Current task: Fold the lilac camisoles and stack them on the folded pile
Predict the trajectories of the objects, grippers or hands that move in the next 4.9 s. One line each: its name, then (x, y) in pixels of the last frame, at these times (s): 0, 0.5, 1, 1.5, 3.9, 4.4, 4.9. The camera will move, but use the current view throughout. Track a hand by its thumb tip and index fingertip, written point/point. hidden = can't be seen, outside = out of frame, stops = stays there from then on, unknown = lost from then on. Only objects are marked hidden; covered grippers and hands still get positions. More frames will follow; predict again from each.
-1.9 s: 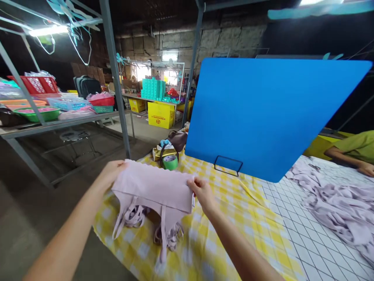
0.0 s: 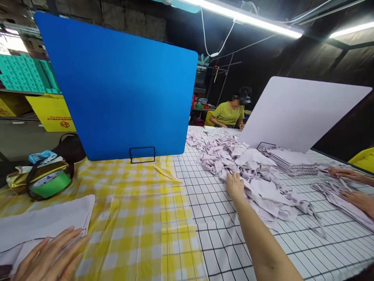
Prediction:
lilac camisole: (233, 173) (219, 168) (142, 246) outside hidden hidden outside
right hand: (231, 180)/(226, 177) (226, 145)/(222, 148) (142, 196)/(152, 201) (164, 200)/(167, 201) unknown

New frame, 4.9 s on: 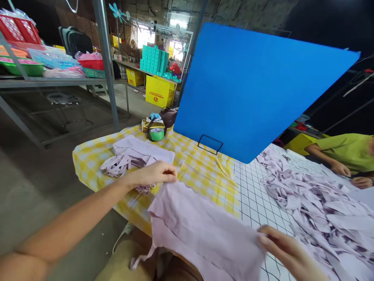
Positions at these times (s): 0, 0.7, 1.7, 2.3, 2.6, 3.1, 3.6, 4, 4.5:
lilac camisole: (205, 234) (205, 201) (204, 204) (204, 204) (204, 204) (204, 204) (203, 204) stops
left hand: (178, 180)/(171, 184) (180, 176)/(187, 162) unknown
right hand: (249, 233)/(249, 244) (230, 202)/(230, 196) (233, 221)/(235, 210) (235, 233)/(227, 232) outside outside unknown

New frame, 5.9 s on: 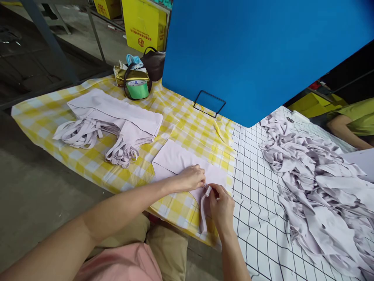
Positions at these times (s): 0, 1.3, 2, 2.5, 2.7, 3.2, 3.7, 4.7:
left hand: (204, 185)/(203, 186) (197, 193)/(202, 190) (166, 185)/(175, 168) (166, 191)/(175, 172) (165, 192)/(175, 172) (181, 200)/(188, 199) (178, 194)/(172, 205) (177, 169)/(176, 169)
right hand: (213, 190)/(206, 187) (208, 237)/(209, 224) (149, 231)/(150, 220) (144, 260)/(145, 273) unknown

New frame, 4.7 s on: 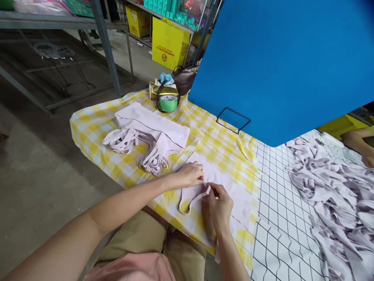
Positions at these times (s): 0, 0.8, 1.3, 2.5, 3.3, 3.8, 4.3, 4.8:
right hand: (212, 189)/(206, 185) (210, 184)/(204, 181) (211, 184)/(204, 182) (210, 183)/(203, 181) (211, 184)/(204, 181) (210, 183)/(204, 181) stops

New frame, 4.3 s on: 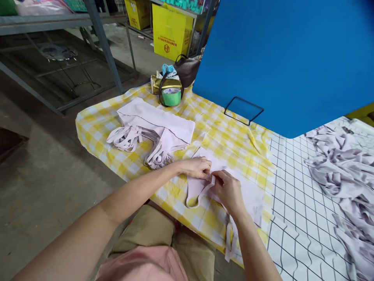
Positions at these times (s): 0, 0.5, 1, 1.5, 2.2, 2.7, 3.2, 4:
lilac camisole: (226, 180) (226, 178) (225, 178) (225, 178) (225, 177) (225, 177) (225, 184) (230, 191)
left hand: (210, 181)/(204, 177) (210, 181)/(203, 177) (209, 180)/(204, 177) (209, 179)/(204, 177) (208, 178)/(202, 177) (210, 178)/(203, 176) (198, 179)/(207, 182) (197, 178)/(208, 183)
right hand: (217, 178)/(209, 176) (217, 178)/(210, 177) (217, 176)/(208, 176) (216, 177)/(208, 175) (215, 178)/(209, 175) (212, 174)/(209, 174) (206, 196)/(206, 196) (189, 222)/(181, 217)

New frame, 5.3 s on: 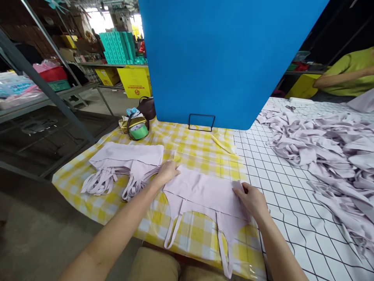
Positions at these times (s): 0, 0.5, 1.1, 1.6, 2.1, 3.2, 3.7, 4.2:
lilac camisole: (205, 194) (222, 161) (206, 210) (202, 209) (123, 181) (132, 157) stops
lilac camisole: hidden hidden hidden hidden hidden hidden (293, 148) (235, 207)
left hand: (179, 173)/(176, 173) (179, 144)/(173, 147) (155, 211)/(171, 207) (127, 176)/(131, 175) (37, 147)/(42, 151) unknown
right hand: (235, 188)/(241, 193) (273, 173)/(274, 174) (252, 247)/(245, 241) unknown

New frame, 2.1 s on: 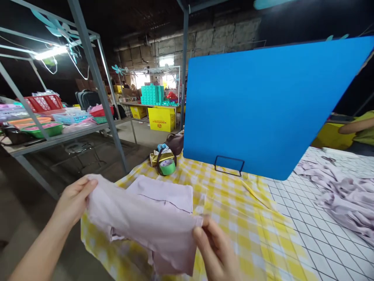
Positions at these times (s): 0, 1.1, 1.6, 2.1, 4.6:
lilac camisole: (146, 222) (152, 191) stops
lilac camisole: hidden hidden (362, 221) outside outside
right hand: (196, 227)/(192, 237) (297, 228)/(292, 222) (369, 228)/(361, 228) (363, 271)/(345, 256) unknown

